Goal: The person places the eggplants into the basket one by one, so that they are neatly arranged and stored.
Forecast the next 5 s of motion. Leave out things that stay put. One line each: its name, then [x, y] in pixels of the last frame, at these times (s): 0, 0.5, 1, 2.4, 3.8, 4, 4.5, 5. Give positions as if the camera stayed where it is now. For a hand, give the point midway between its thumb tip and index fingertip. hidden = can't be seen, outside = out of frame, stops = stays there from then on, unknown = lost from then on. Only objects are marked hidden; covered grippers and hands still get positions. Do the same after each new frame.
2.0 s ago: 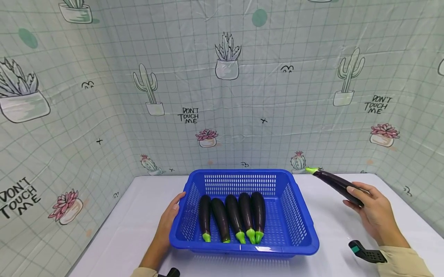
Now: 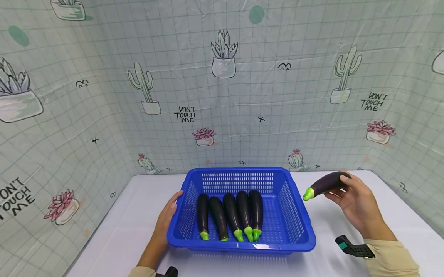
dark purple eggplant with green stem: [327, 183] [312, 190] [304, 192] [279, 193] [270, 209] [267, 213] [272, 218] hidden
right hand: [339, 176] [320, 178] [310, 176] [277, 171] [265, 188] [263, 192] [266, 199] unknown

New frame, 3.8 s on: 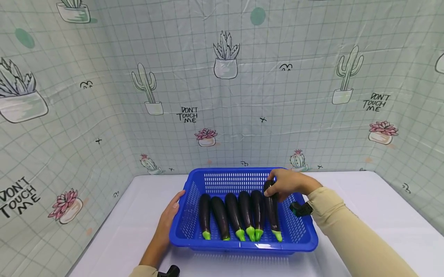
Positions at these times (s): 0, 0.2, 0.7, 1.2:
right hand: [267, 188] [265, 192] [267, 199] unknown

